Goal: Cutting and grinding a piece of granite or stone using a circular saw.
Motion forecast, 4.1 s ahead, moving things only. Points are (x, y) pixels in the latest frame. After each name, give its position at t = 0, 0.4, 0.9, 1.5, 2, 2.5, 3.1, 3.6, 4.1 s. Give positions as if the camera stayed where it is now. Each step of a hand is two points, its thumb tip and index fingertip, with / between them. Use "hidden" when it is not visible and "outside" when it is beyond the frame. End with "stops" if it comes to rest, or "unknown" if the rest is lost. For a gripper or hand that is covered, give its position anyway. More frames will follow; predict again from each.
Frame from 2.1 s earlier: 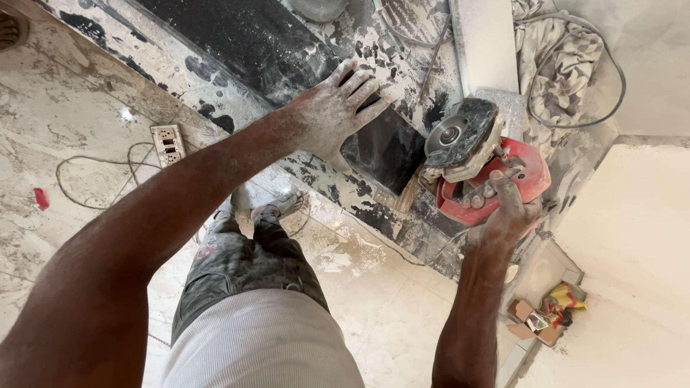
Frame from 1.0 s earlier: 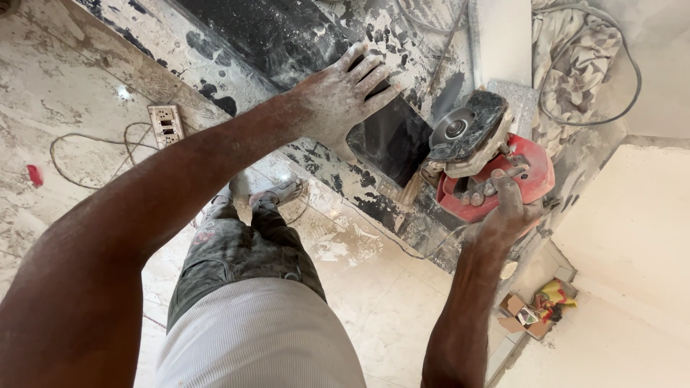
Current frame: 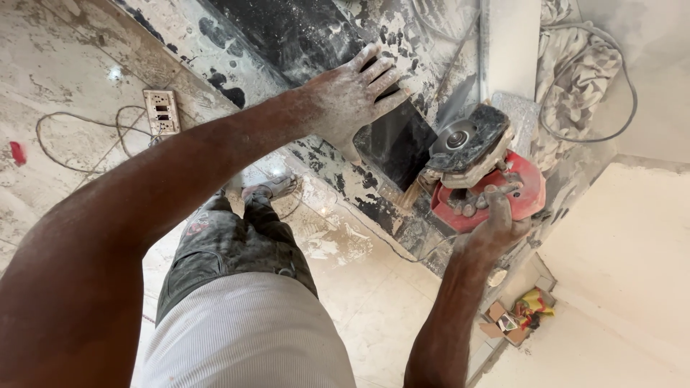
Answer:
red circular saw: (482, 168) (474, 172) (472, 171) (473, 175) (469, 181) (467, 184) (465, 186) (463, 187) (456, 190)
right hand: (493, 191)/(502, 180) (484, 196)/(500, 183) (482, 197)/(494, 185) (484, 203)/(495, 189) (479, 206)/(491, 192) (475, 211)/(505, 186) (474, 215)/(506, 186) (473, 216)/(499, 193) (464, 219)/(502, 193)

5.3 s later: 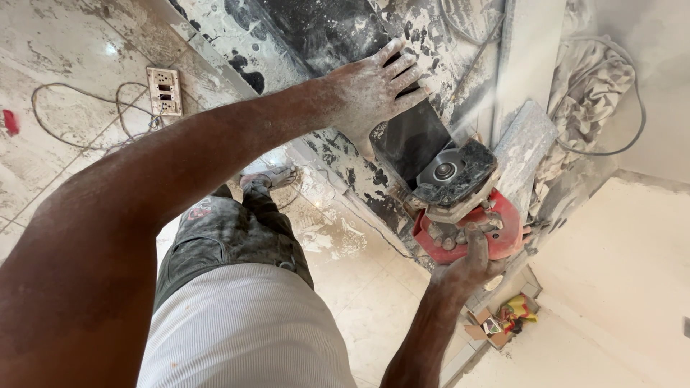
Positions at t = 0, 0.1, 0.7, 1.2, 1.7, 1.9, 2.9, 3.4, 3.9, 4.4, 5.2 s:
red circular saw: (464, 200) (463, 200) (461, 202) (464, 200) (474, 206) (490, 219) (543, 294) (539, 300) (570, 278) (571, 266) (546, 296)
left hand: (362, 166)/(422, 90) (362, 166)/(422, 89) (361, 167)/(421, 91) (362, 167)/(419, 90) (366, 168)/(422, 92) (365, 170)/(424, 92) (505, 153)/(498, 102) (408, 168)/(452, 90) (382, 172)/(439, 100) (387, 176)/(442, 101) (380, 174)/(443, 101)
right hand: (470, 231)/(506, 204) (469, 229)/(502, 205) (471, 238)/(527, 219) (474, 230)/(496, 203) (492, 233)/(513, 213) (510, 252)/(517, 230) (576, 316)/(565, 299) (594, 293)/(560, 285) (615, 270)/(587, 256) (624, 248)/(595, 247) (591, 308)/(571, 289)

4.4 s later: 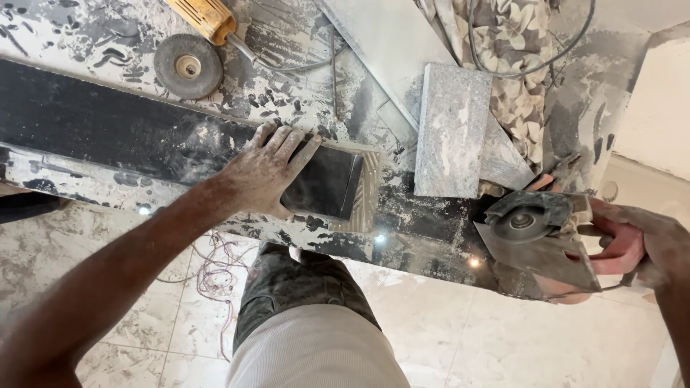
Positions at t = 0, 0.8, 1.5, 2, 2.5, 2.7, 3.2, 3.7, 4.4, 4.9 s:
red circular saw: (555, 242) (519, 292) (447, 258) (386, 187) (381, 185) (382, 185) (381, 189) (378, 191) (379, 190) (371, 192)
left hand: (291, 224)/(311, 137) (283, 224)/(312, 136) (275, 225)/(313, 141) (273, 229)/(313, 146) (274, 226)/(313, 146) stops
right hand: (605, 206)/(582, 210) (570, 296)/(550, 276) (475, 289)/(476, 283) (401, 207)/(409, 198) (395, 205)/(403, 195) (397, 205)/(404, 191) (398, 211)/(405, 193) (395, 211)/(403, 198) (395, 209)/(405, 191) (390, 211)/(398, 196)

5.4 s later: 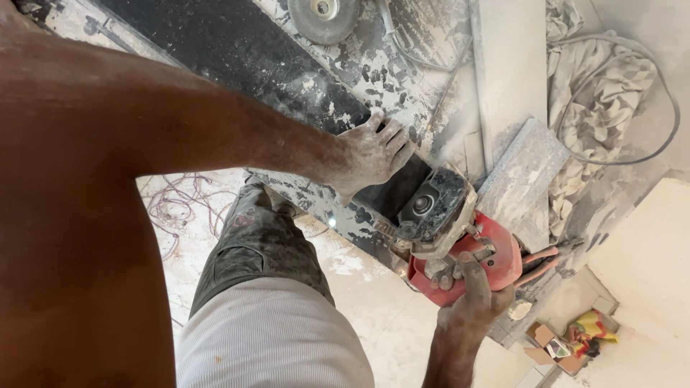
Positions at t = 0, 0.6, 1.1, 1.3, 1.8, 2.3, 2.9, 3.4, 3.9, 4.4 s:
red circular saw: (451, 232) (447, 232) (482, 266) (485, 292) (476, 293) (485, 262) (468, 258) (462, 261) stops
long black granite slab: (239, 65) (239, 65) (239, 65) (239, 65) (287, 115) (289, 127) (298, 121) (309, 118) (317, 120) (325, 116)
right hand: (467, 258)/(483, 239) (462, 257)/(474, 242) (514, 300)/(510, 288) (516, 326)/(512, 317) (497, 323)/(500, 317) (502, 295)/(499, 290) (483, 292)/(481, 286) (473, 294)/(473, 289) (474, 299)/(473, 297) (478, 291)/(475, 285)

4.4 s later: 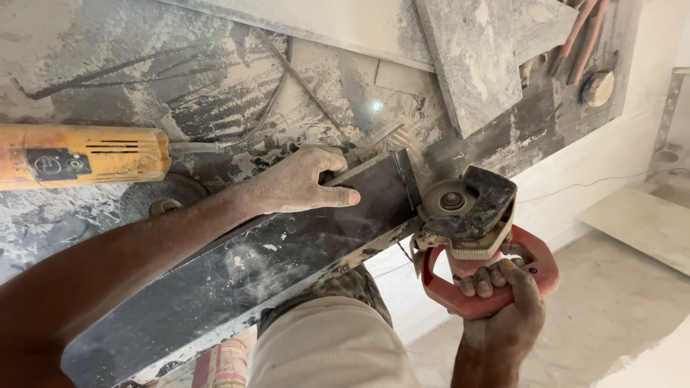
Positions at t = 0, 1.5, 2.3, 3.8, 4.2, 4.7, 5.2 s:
red circular saw: (480, 235) (482, 211) (487, 212) (538, 168) (488, 142) (466, 147) (467, 181)
long black granite slab: (243, 269) (247, 242) (254, 245) (234, 240) (219, 245) (193, 245) (169, 222)
left hand: (357, 201)/(323, 194) (357, 183)/(314, 174) (361, 183)/(320, 180) (347, 174)/(325, 152) (358, 176)/(332, 156) (363, 177)/(338, 162) (358, 178)/(340, 168)
right hand: (510, 267)/(505, 254) (527, 221)/(516, 213) (533, 217)/(515, 209) (578, 214)/(583, 146) (516, 178)/(519, 179) (491, 183)/(497, 135) (496, 213)/(501, 171)

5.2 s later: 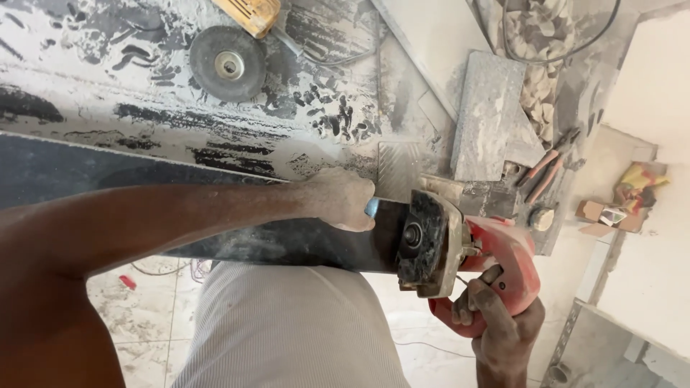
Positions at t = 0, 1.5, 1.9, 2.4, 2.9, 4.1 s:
red circular saw: (458, 253) (464, 251) (461, 253) (464, 249) (490, 258) (511, 220)
long black granite slab: (178, 205) (230, 241) (226, 247) (220, 248) (217, 245) (211, 243)
left hand: (361, 225)/(345, 213) (365, 230)/(344, 211) (366, 230)/(346, 213) (364, 230)/(343, 216) (371, 226)/(346, 212) (377, 208)/(345, 214)
right hand: (480, 288)/(488, 252) (499, 260)/(498, 266) (496, 258)/(494, 261) (506, 256)/(498, 262) (553, 240)/(520, 227) (593, 199)/(557, 198)

